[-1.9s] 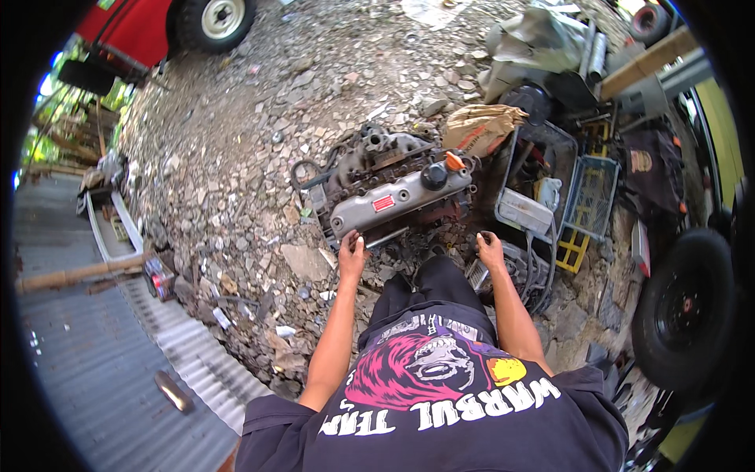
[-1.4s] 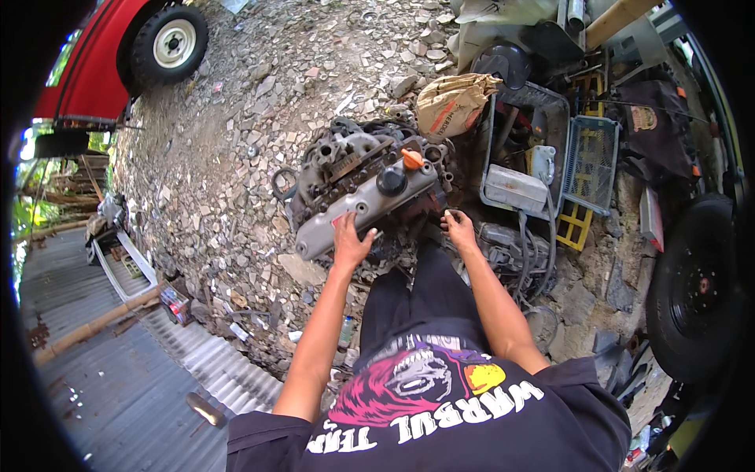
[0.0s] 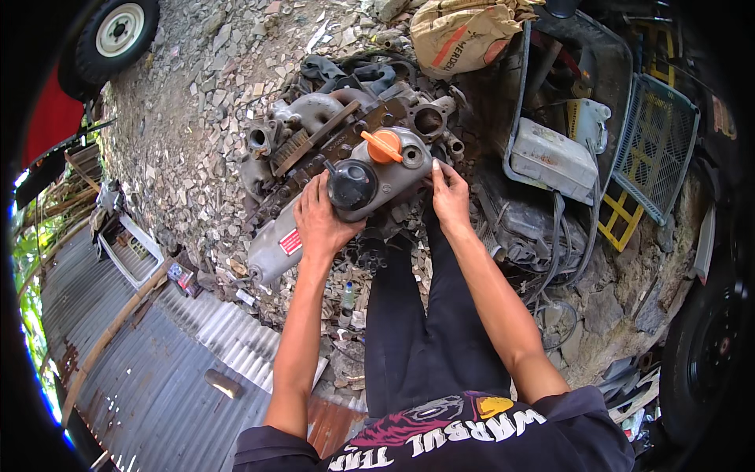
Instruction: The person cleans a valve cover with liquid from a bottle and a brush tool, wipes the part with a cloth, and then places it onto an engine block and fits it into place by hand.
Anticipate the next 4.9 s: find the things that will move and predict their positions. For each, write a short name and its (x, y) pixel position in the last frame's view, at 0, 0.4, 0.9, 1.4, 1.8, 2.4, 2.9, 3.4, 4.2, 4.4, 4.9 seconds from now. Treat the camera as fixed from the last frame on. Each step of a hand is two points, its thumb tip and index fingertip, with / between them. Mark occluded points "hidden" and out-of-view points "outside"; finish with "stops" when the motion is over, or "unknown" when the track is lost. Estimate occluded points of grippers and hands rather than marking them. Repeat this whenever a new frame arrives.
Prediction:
right hand: (432, 164)/(427, 162) (435, 156)/(433, 149) (425, 157)/(421, 148) (432, 151)/(426, 145) (432, 151)/(429, 148) (441, 140)/(441, 134) (294, 164)/(299, 155) (281, 173)/(282, 164) (246, 178)/(249, 159) (285, 202)/(295, 187) (394, 292)/(410, 272)

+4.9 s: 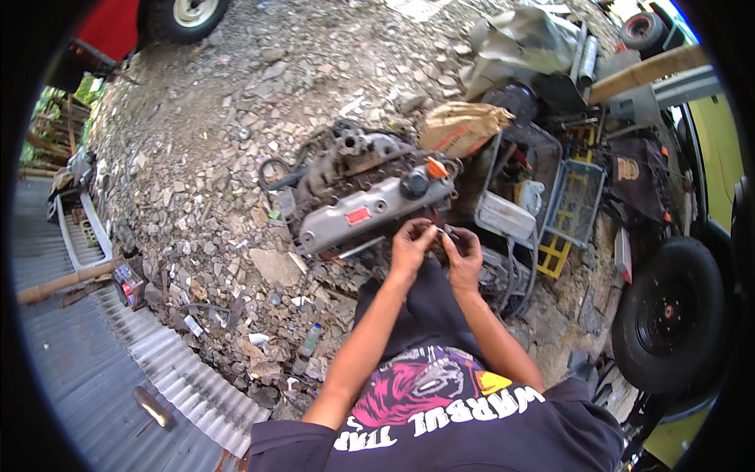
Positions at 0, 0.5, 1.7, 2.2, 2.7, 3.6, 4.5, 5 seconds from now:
small metal wrench: (439, 230) (448, 220) hidden (446, 182) stops
left hand: (432, 229)/(430, 225) (437, 212)/(433, 211) (367, 202)/(362, 199) stops
right hand: (446, 238)/(454, 229) (452, 225)/(455, 212) (441, 191)/(441, 178) (446, 188)/(451, 186) stops

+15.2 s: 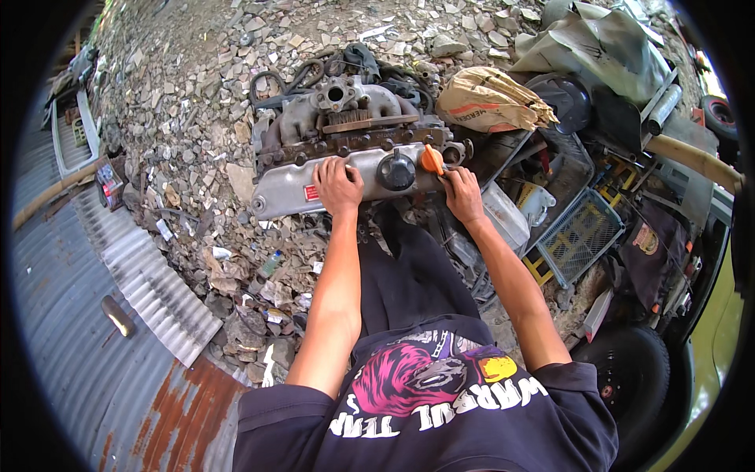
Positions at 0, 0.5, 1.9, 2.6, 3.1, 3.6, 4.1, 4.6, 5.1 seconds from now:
small metal wrench: (444, 173) (442, 176) (422, 292) (349, 266) (308, 281) (271, 275) (193, 214) (211, 204) hidden
left hand: (348, 167)/(344, 160) (344, 167)/(342, 160) (291, 198)/(274, 162) (261, 266)/(250, 252) (246, 331)/(239, 324) (231, 307)/(228, 297) (147, 238)/(151, 229) (133, 204)/(140, 194) (140, 162)/(149, 156)
right hand: (445, 182)/(447, 174) (439, 180)/(444, 177) (424, 293)/(430, 290) (345, 273)/(351, 263) (304, 286)/(309, 279) (266, 282)/(273, 275) (186, 216)/(194, 212) (205, 201)/(212, 197) (268, 158)/(278, 159)

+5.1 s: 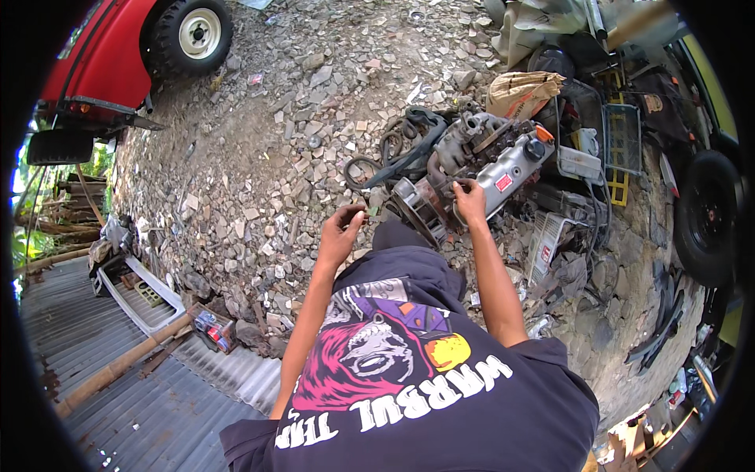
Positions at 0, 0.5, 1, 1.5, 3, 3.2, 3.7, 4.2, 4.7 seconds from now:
left hand: (360, 214)/(363, 209) (337, 204)/(338, 201) (344, 175)/(349, 175) (373, 172)/(379, 172) (366, 199)/(364, 198) (378, 194)/(377, 188) (406, 181)/(410, 174) (359, 181)/(366, 174) (378, 189)/(380, 182)
right hand: (454, 182)/(458, 183) (466, 160)/(465, 161) (467, 159)/(469, 165) (388, 185)/(390, 185) (456, 162)/(458, 164) (440, 159)/(444, 159) (438, 217)/(434, 231) (456, 206)/(477, 229) (456, 208)/(477, 223)

